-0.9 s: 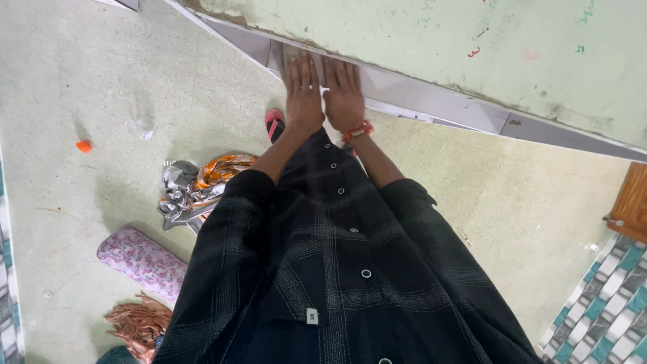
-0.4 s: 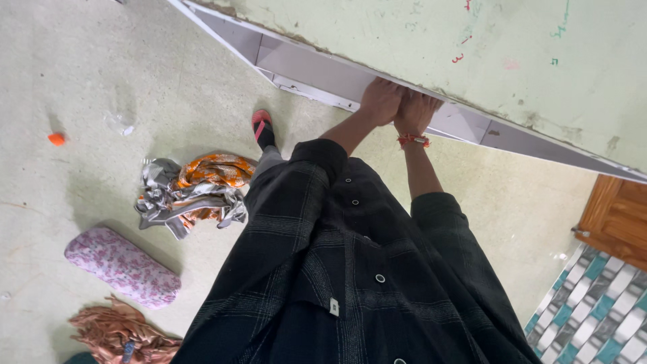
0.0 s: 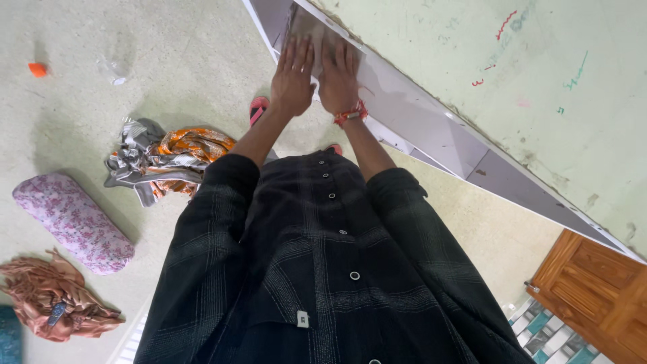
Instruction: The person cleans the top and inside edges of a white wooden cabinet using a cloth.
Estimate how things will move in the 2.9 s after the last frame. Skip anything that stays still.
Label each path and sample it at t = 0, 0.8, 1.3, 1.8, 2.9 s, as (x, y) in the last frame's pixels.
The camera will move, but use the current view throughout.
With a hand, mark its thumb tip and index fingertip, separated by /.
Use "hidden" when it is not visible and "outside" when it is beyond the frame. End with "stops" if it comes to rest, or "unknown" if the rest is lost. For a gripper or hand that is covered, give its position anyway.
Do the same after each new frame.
brown folded cloth: (318, 38) (324, 52) (369, 77) (325, 48) (345, 77)
left hand: (314, 83)/(308, 45) (315, 92)/(314, 57) (347, 104)/(362, 74) (306, 91)/(314, 55) (325, 103)/(336, 63)
right hand: (325, 76)/(326, 41) (320, 97)/(333, 65) (358, 99)/(375, 82) (312, 89)/(329, 61) (329, 105)/(347, 79)

